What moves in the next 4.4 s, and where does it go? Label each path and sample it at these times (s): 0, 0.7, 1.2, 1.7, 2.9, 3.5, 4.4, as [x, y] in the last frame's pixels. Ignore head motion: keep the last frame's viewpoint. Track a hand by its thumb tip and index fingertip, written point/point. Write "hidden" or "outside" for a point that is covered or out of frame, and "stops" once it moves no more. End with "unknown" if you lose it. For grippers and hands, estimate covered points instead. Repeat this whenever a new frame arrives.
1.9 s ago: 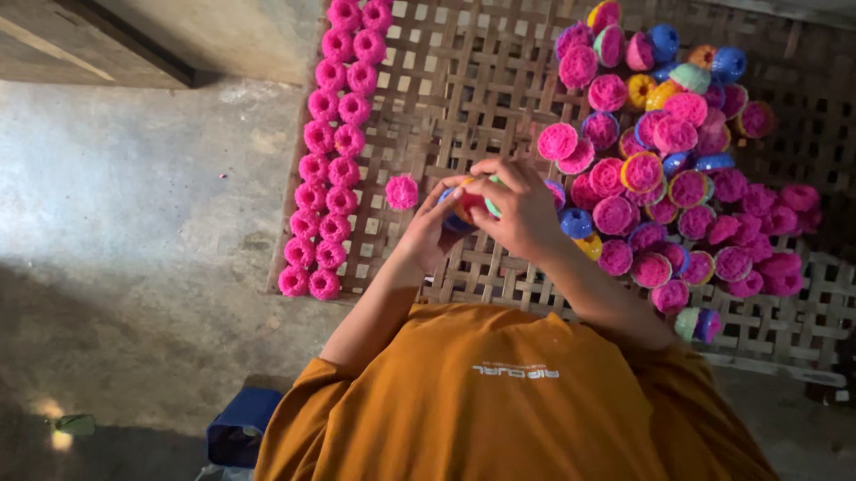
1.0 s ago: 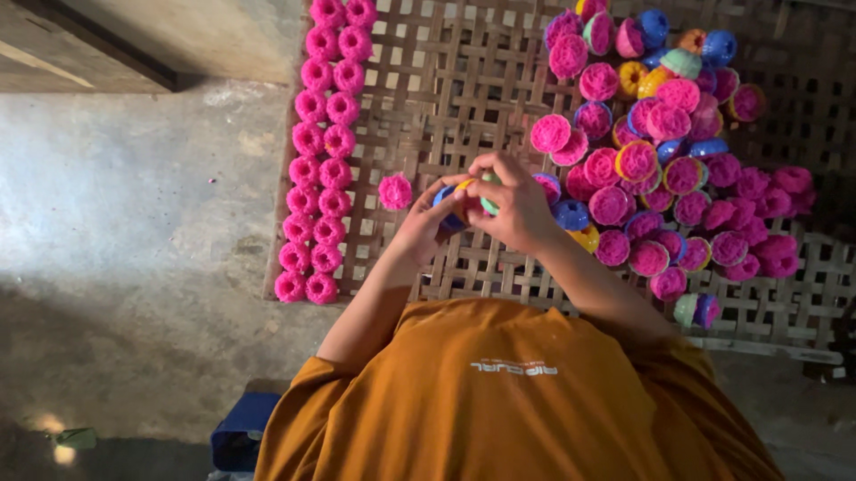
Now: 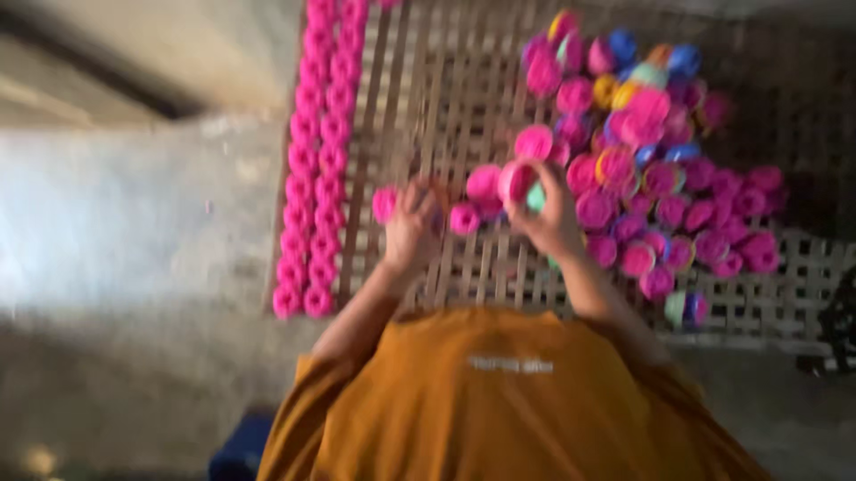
stack of colourful plastic molds: [431, 211] [447, 240] [420, 231] [419, 202] [421, 213] [401, 228] [419, 239]
mint green plastic mold: [535, 196] [466, 245] [462, 216] [481, 188] [483, 188] [444, 208] hidden
left hand: [445, 224]/[451, 201] [437, 228]/[454, 213] [425, 224]/[426, 209] [443, 201]/[428, 181] [426, 210]/[422, 193] [402, 231]/[397, 205] [430, 244]/[424, 220]
right hand: [507, 210]/[524, 167] [456, 264]/[458, 214] [454, 228]/[451, 213] [469, 200]/[476, 168] [478, 198]/[475, 190] [445, 219]/[436, 216] [472, 233]/[458, 233]

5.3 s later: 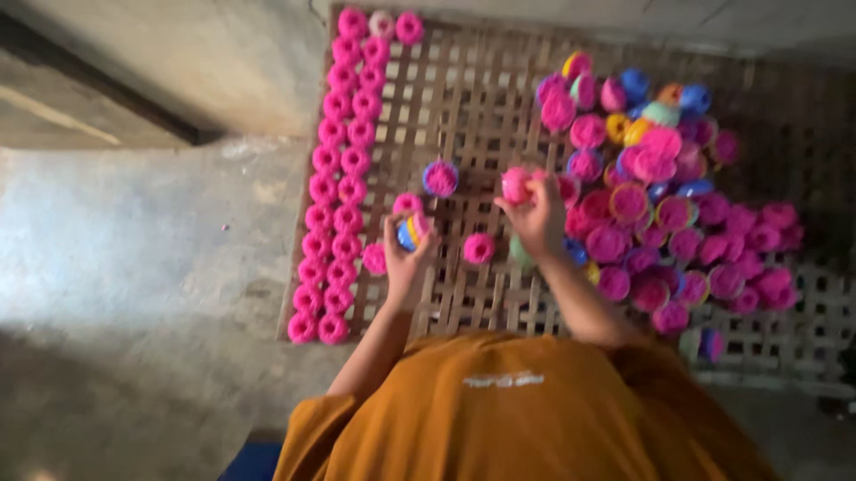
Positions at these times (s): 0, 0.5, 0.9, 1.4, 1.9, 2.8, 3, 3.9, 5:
stack of colourful plastic molds: [412, 232] [419, 223] [427, 243] [427, 245] [423, 251] [457, 264] [470, 265] [448, 283] [479, 246]
mint green plastic mold: [522, 250] [522, 250] [522, 250] [522, 250] [522, 250] [498, 259] hidden hidden hidden
blue plastic mold: [440, 178] [440, 178] [440, 178] [440, 178] [440, 178] [440, 178] [440, 178] [476, 140] [611, 157]
pink plastic mold: [516, 186] [508, 177] [503, 209] [496, 212] [530, 195] [512, 267] [472, 264] hidden hidden
pink ring-shaped cracker: hidden hidden hidden hidden [524, 180] [537, 205] stops
pink ring-shaped cracker: [440, 178] [440, 178] [440, 178] [440, 178] [440, 178] [440, 178] [440, 178] [469, 142] [503, 160]
left hand: [432, 232]/[413, 213] [436, 232]/[417, 215] [442, 242]/[425, 225] [441, 245]/[425, 230] [437, 247]/[423, 231] [462, 260]/[462, 244] [452, 262]/[471, 241] [447, 281]/[443, 255] [473, 239]/[464, 221]
right hand: [494, 203]/[515, 194] [501, 199]/[516, 188] [497, 213]/[512, 207] [500, 225]/[509, 211] [513, 208]/[531, 192] [514, 260]/[511, 250] [487, 248]/[479, 241] [480, 165]/[494, 144] [554, 165]/[587, 128]

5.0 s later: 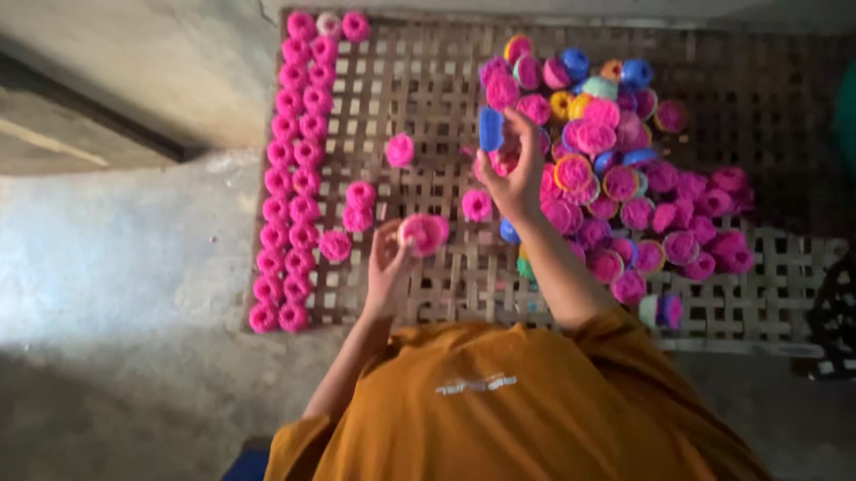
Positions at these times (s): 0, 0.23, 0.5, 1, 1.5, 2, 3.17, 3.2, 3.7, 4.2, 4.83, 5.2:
stack of colourful plastic molds: [420, 235] [466, 206] [572, 162] hidden hidden hidden hidden hidden hidden hidden hidden hidden
blue plastic mold: [491, 130] [506, 198] hidden hidden hidden hidden hidden hidden hidden hidden hidden hidden
blue fluted plastic mold: [510, 230] [510, 230] [510, 230] [510, 230] [510, 230] [510, 230] [510, 230] [510, 230] [510, 230] [480, 204] [403, 231] [407, 242]
stack of green plastic molds: hidden hidden hidden hidden hidden hidden hidden hidden hidden [385, 213] [403, 246] [404, 240]
left hand: [412, 229]/[405, 212] [470, 216]/[448, 192] [499, 224]/[496, 192] [444, 174]/[434, 137] [442, 208]/[444, 169] [406, 217]/[429, 202] [370, 204]/[399, 195] [371, 203]/[400, 195] [382, 204]/[372, 188] [381, 186]/[387, 177] [393, 209]/[420, 211] [409, 213]/[433, 218]
right hand: [479, 147]/[502, 107] [492, 220]/[503, 168] [582, 184]/[615, 150] [806, 83]/[846, 57] [461, 199]/[453, 180] [418, 235]/[414, 220] [398, 253]/[400, 237] [396, 254]/[397, 238] [433, 218]/[436, 191] [489, 222]/[484, 210] [426, 235]/[430, 216] [421, 246]/[420, 235]

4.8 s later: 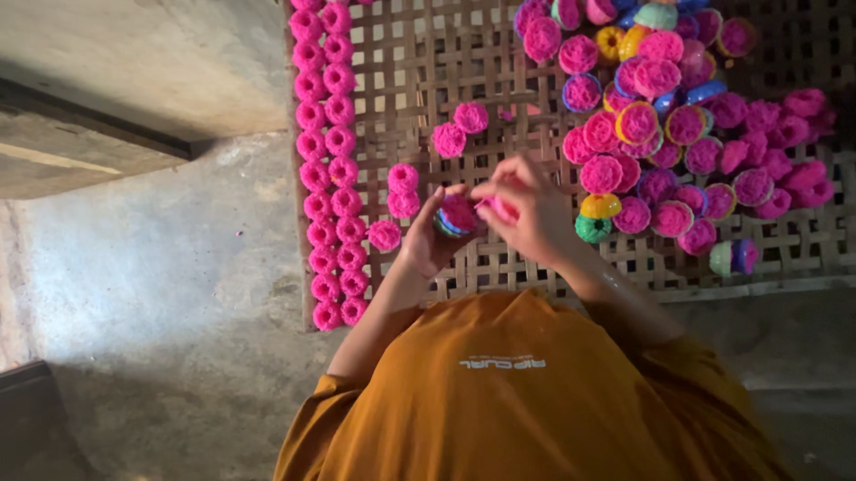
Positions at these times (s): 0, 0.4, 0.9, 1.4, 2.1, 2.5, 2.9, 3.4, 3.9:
blue fluted plastic mold: [455, 216] [459, 226] [478, 191] [471, 168] [449, 178] [438, 170] [442, 181] [444, 218] [439, 202]
stack of green plastic molds: [448, 226] [450, 220] [452, 212] [427, 201] [416, 207] [416, 189] [420, 195] [435, 228] [440, 214]
yellow plastic mold: [601, 206] [601, 206] [601, 206] [590, 188] [577, 167] [536, 157] [544, 144] [544, 158] [553, 143]
left hand: [434, 188]/[463, 188] [451, 191]/[476, 193] [453, 190]/[468, 176] [455, 192]/[435, 176] [441, 191]/[437, 163] [431, 192]/[425, 162] [428, 205]/[416, 175] [432, 212]/[431, 186] [437, 208]/[438, 190]
right hand: [475, 215]/[477, 194] [469, 226]/[467, 214] [478, 204]/[483, 180] [553, 172]/[568, 165] [555, 186]/[582, 164] [518, 182]/[544, 161] [529, 170]/[551, 155] [531, 161]/[553, 147] [530, 172]/[556, 156]

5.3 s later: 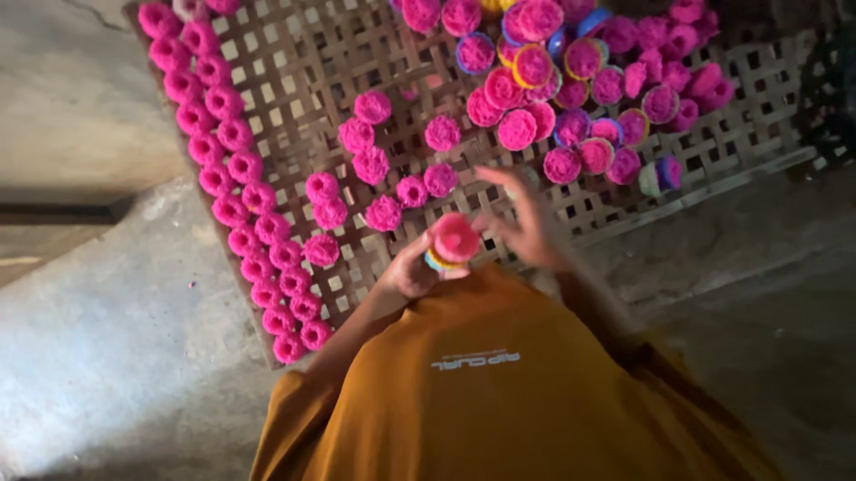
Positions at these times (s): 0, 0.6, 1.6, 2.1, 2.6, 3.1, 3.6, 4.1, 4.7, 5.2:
stack of green plastic molds: [448, 250] [452, 228] [441, 235] [490, 195] hidden hidden hidden hidden hidden hidden
green fluted plastic mold: hidden [455, 218] [452, 237] hidden hidden hidden hidden hidden hidden hidden
left hand: [425, 232]/[459, 217] [424, 214]/[463, 197] [440, 235]/[438, 214] [523, 224]/[448, 145] [482, 126]/[447, 80] [459, 159]/[442, 114] [417, 216]/[418, 188] [409, 203]/[416, 177] [436, 191]/[460, 164] [445, 189]/[445, 168]
right hand: [486, 219]/[492, 172] [469, 244]/[455, 195] [466, 223]/[458, 213] [515, 197]/[503, 173] outside [471, 146]/[457, 118] [430, 216]/[425, 201] [486, 160]/[471, 123] [462, 216]/[456, 174] [460, 193]/[457, 176]

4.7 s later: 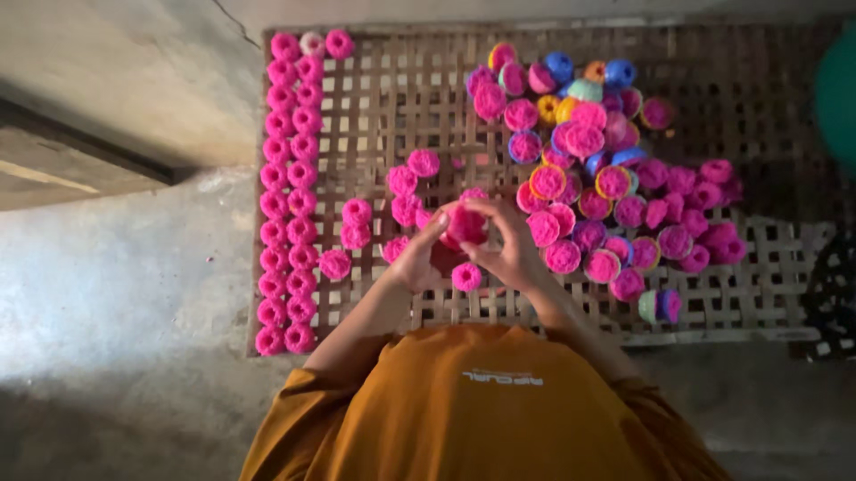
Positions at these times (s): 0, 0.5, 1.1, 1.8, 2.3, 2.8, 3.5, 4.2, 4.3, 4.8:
yellow plastic mold: [548, 182] [548, 182] [533, 185] [437, 217] [364, 209] [372, 207] [303, 243] [417, 219] [421, 220] hidden
left hand: [444, 218]/[473, 204] [453, 221]/[459, 205] [448, 226]/[465, 194] [433, 226]/[442, 207] [397, 212]/[378, 190] [379, 199]/[375, 188] [312, 229]/[317, 220] [425, 209]/[435, 200] [421, 209]/[430, 198] [447, 212]/[449, 182]
right hand: [460, 249]/[466, 210] [465, 230]/[467, 214] [520, 195]/[542, 157] [449, 242]/[446, 221] [479, 173]/[483, 172] [415, 199]/[411, 168] [344, 197]/[328, 179] [441, 221]/[450, 217] [457, 208]/[459, 203] [514, 211]/[515, 171]

